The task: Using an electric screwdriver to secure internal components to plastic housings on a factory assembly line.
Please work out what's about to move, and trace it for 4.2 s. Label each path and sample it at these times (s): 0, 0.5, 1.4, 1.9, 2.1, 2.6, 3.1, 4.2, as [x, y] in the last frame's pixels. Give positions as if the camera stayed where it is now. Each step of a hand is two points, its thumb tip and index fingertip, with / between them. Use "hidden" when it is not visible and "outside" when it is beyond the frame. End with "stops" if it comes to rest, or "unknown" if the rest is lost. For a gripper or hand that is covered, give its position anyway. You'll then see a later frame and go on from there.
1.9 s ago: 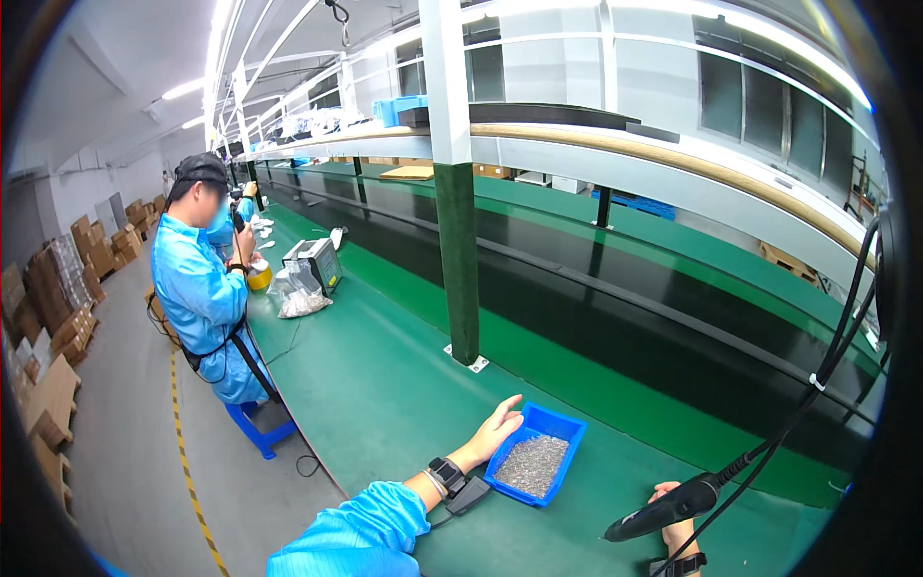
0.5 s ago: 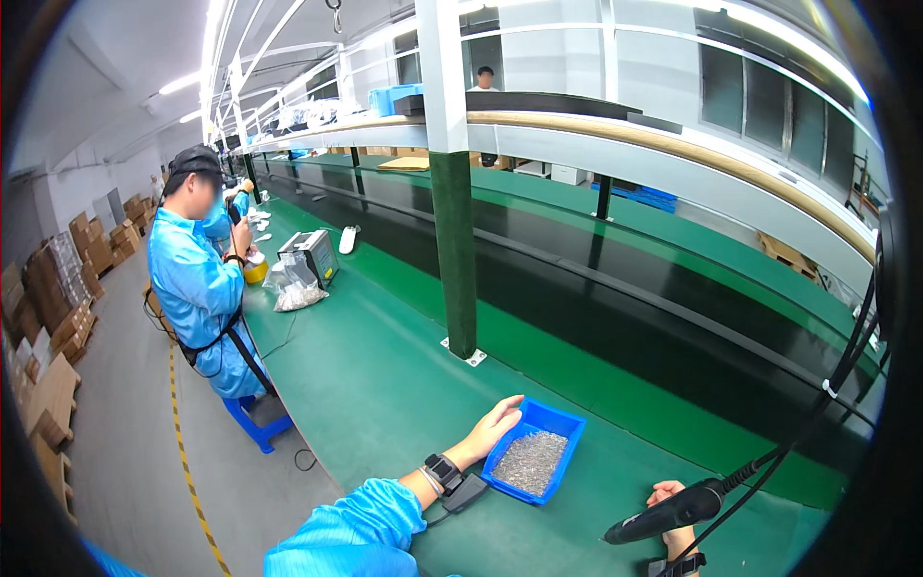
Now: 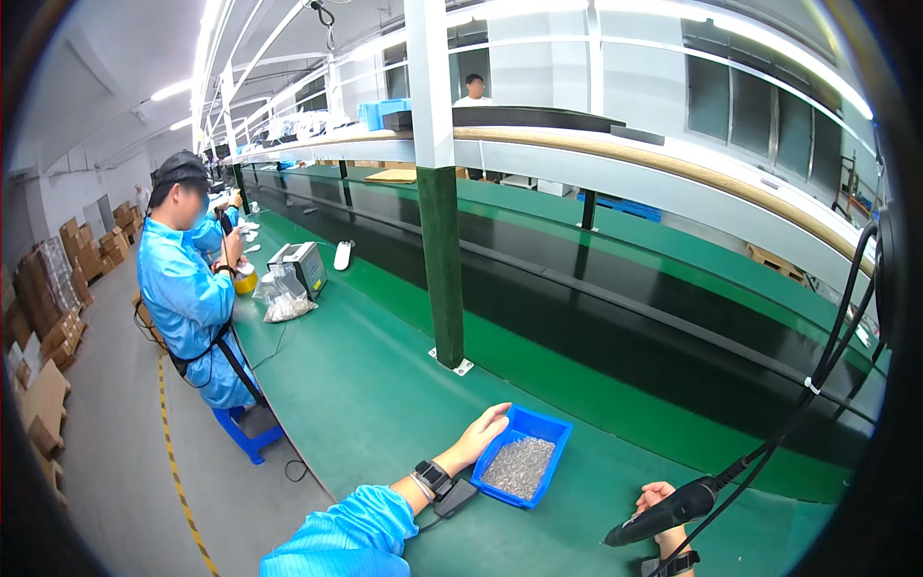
dark electric screwdriver: [666, 512] [666, 512] [666, 512] [666, 512] [666, 512] [666, 512] [676, 506] [693, 520]

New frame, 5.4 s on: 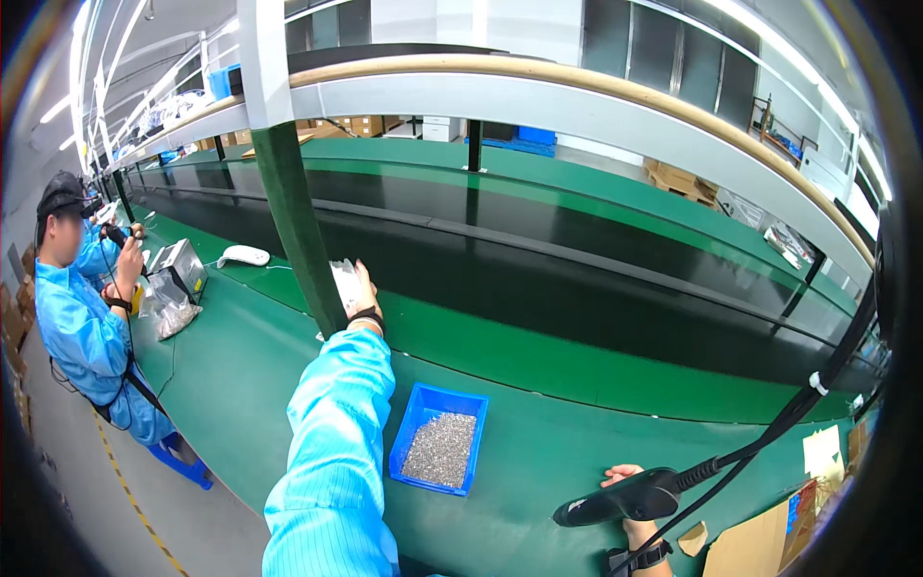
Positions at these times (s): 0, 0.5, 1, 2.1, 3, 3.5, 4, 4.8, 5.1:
dark electric screwdriver: [623, 499] [635, 500] [694, 502] [713, 553] [687, 551] [693, 543] [692, 525] [680, 507] [685, 510]
white plastic housing with wire: [345, 283] [426, 268] [415, 520] [518, 560] stops
white plastic housing with wire: [245, 255] [245, 255] [245, 255] [245, 255] [245, 255] [245, 255] [287, 274] [281, 269] [309, 246]
left hand: [350, 267]/[335, 261] [415, 287]/[424, 251] [411, 543]/[443, 525] [448, 449]/[448, 446] [456, 448]/[446, 441] [295, 306]/[284, 311] [292, 277]/[284, 282] [295, 268]/[293, 278] [333, 254]/[334, 260]
right hand: [617, 479]/[617, 472] [607, 550]/[644, 450] [625, 509]/[665, 470] [690, 568]/[679, 504] [677, 559]/[672, 501] [686, 559]/[688, 505] [706, 546]/[720, 491] [704, 531]/[688, 494] [709, 532]/[688, 495]

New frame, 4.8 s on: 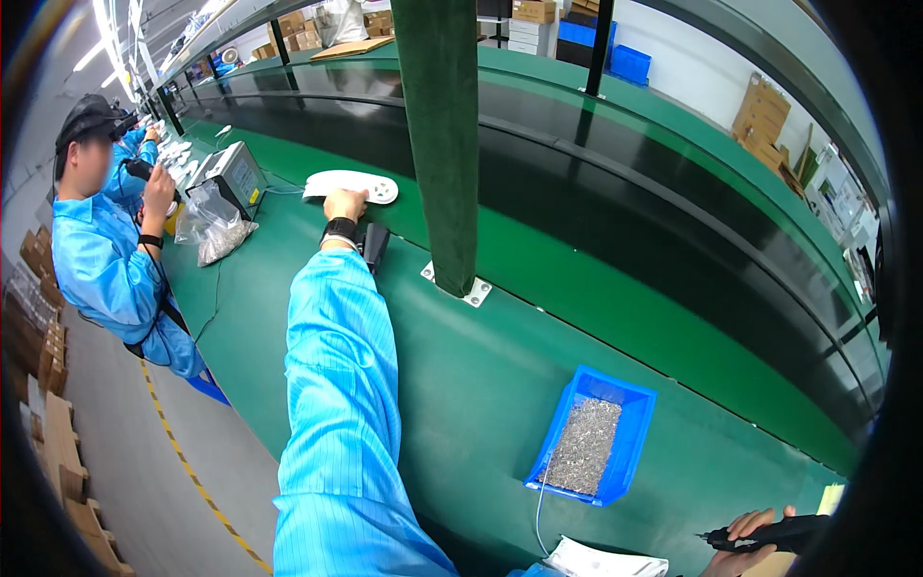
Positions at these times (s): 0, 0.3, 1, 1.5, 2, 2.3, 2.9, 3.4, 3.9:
dark electric screwdriver: [779, 535] [779, 539] hidden hidden [768, 555] [767, 559] [765, 547] hidden hidden
white plastic housing with wire: [350, 185] [389, 157] [522, 217] stops
left hand: [367, 183]/[363, 195] [420, 169]/[418, 176] [416, 308]/[416, 315] [608, 567]/[627, 563] [603, 563]/[617, 557] [606, 563]/[622, 556] [604, 562]/[618, 558] [638, 576]/[683, 550] outside/[693, 550]

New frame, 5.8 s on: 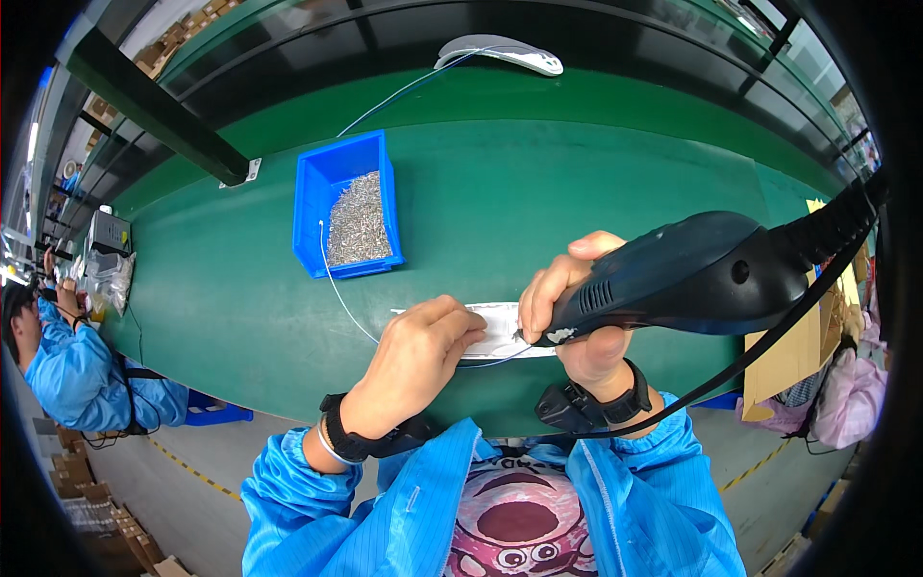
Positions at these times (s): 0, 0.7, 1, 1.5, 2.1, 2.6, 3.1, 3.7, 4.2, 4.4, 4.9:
dark electric screwdriver: [666, 281] [669, 321] [675, 292] [733, 315] [717, 318] [692, 310] [683, 323] [712, 250] [690, 253] [734, 278] [724, 361]
white plastic housing with wire: [485, 330] [487, 327] [494, 320] [494, 320] [494, 320] [496, 321] [498, 323] [372, 50] [426, 58] stops
left hand: [475, 336]/[475, 328] [482, 335]/[472, 329] [494, 342]/[485, 335] [520, 350]/[519, 342] [492, 329]/[483, 322] [471, 299]/[457, 293] [471, 296]/[456, 293] [360, 38]/[345, 39] [422, 41]/[414, 48] [496, 279]/[488, 286] [487, 305]/[501, 334]
right hand: [621, 354]/[570, 233] [594, 381]/[564, 268] [627, 364]/[583, 240] [697, 394]/[633, 246] [674, 385]/[629, 267] [651, 368]/[615, 267] [630, 380]/[606, 281] [686, 304]/[647, 212] [652, 300]/[635, 215] [721, 337]/[685, 216] [704, 440]/[684, 255]

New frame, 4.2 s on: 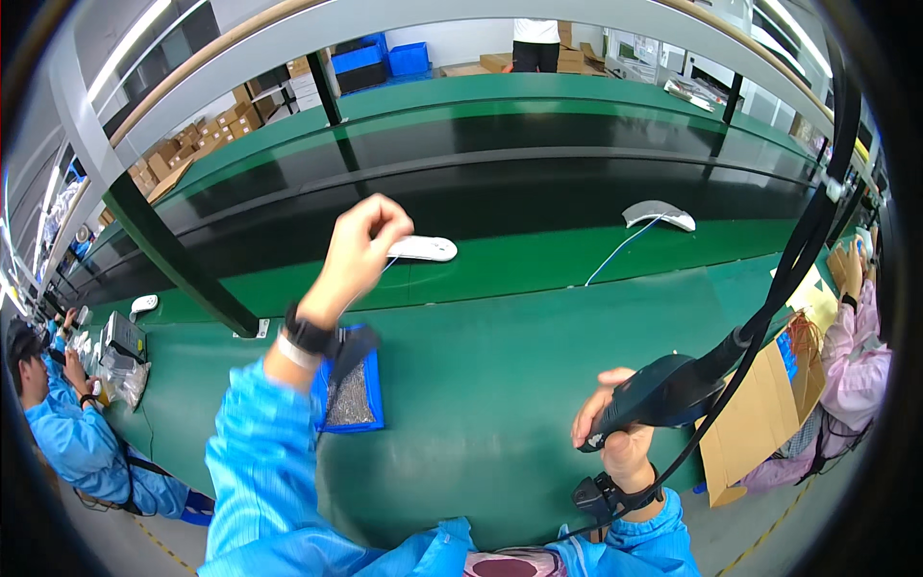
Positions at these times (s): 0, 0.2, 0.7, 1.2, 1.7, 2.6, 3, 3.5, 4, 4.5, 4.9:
dark electric screwdriver: [652, 397] [681, 423] [650, 507] [635, 518] [645, 503] [509, 340] [325, 349] [336, 366] [354, 344] [358, 339] [299, 319]
small brown cardboard scrap: [665, 448] [665, 448] [665, 448] [665, 448] [665, 448] [665, 448] [626, 449] [533, 488] [605, 435] [633, 409] [633, 409]
left hand: [408, 224]/[402, 231] [482, 446]/[476, 451] [478, 462]/[492, 483] [475, 452]/[490, 474] [464, 453]/[481, 470] [522, 471]/[535, 426] [353, 390]/[390, 371] [386, 392]/[428, 379] [377, 388]/[438, 344] [386, 387]/[433, 340] [301, 348]/[354, 304]
right hand: [614, 448]/[604, 370] [670, 473]/[637, 380] [642, 558]/[614, 439] [623, 567]/[610, 456] [635, 552]/[604, 436] [644, 392]/[677, 338] [645, 435]/[651, 424] [533, 504]/[506, 509] [578, 419]/[580, 398] [496, 462]/[517, 463] [554, 431]/[560, 432]

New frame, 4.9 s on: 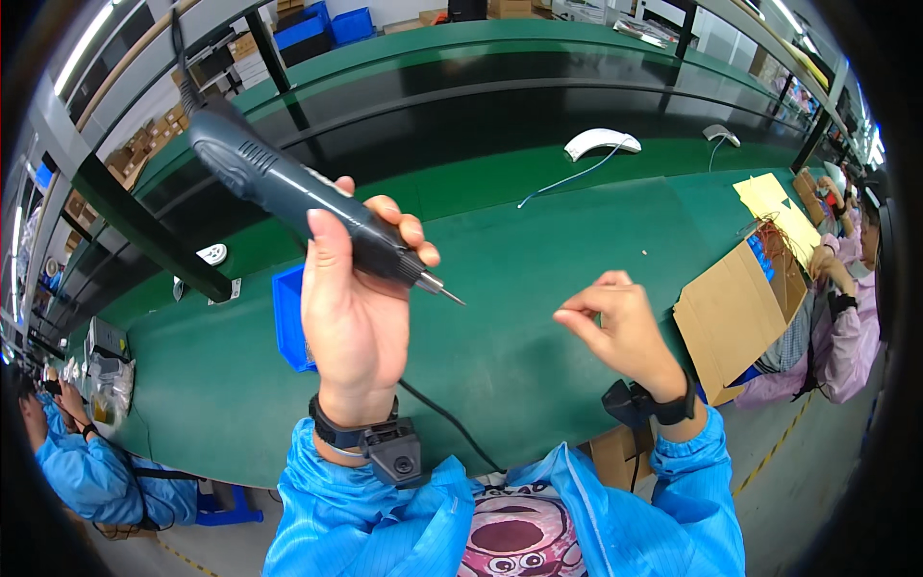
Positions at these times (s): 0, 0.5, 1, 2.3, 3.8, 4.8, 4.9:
dark electric screwdriver: [300, 195] [266, 229] [257, 244] [198, 262] [158, 291] [148, 301] [151, 303]
small brown cardboard scrap: [626, 323] [626, 323] [565, 347] [444, 395] hidden [334, 376] [328, 377]
left hand: [303, 220]/[355, 179] [291, 252]/[335, 225] [279, 249]/[319, 233] [210, 274]/[232, 254] [169, 302]/[194, 279] [161, 310]/[177, 290] [164, 311]/[175, 292]
right hand: [561, 320]/[568, 322] [590, 334]/[619, 279] [529, 342]/[543, 320] [379, 389]/[371, 375] [310, 494]/[289, 485] [261, 388]/[259, 360] [255, 384]/[255, 361]

